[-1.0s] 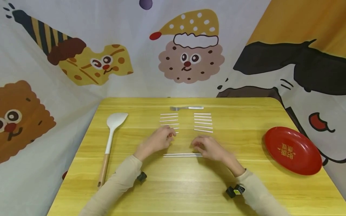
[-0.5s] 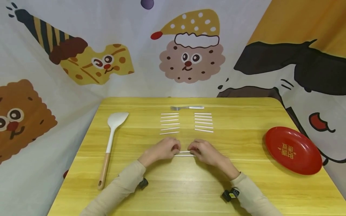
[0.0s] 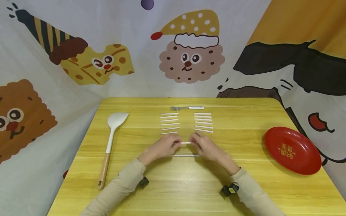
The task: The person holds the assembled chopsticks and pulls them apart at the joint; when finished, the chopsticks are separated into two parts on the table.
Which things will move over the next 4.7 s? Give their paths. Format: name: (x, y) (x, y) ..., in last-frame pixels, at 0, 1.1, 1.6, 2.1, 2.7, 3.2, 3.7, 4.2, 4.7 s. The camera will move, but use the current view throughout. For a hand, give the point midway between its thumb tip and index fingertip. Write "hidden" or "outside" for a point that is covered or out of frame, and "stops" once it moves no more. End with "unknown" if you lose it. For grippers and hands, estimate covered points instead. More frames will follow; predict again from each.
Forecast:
white chopstick tip half: (176, 143) hidden (141, 126) (170, 129) (170, 138) stops
white chopstick handle half: (195, 143) hidden (223, 130) (203, 131) (203, 135) stops

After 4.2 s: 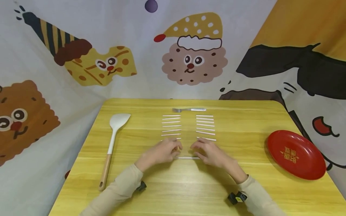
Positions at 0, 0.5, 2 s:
left hand: (181, 153) (179, 160) unknown
right hand: (194, 152) (191, 159) unknown

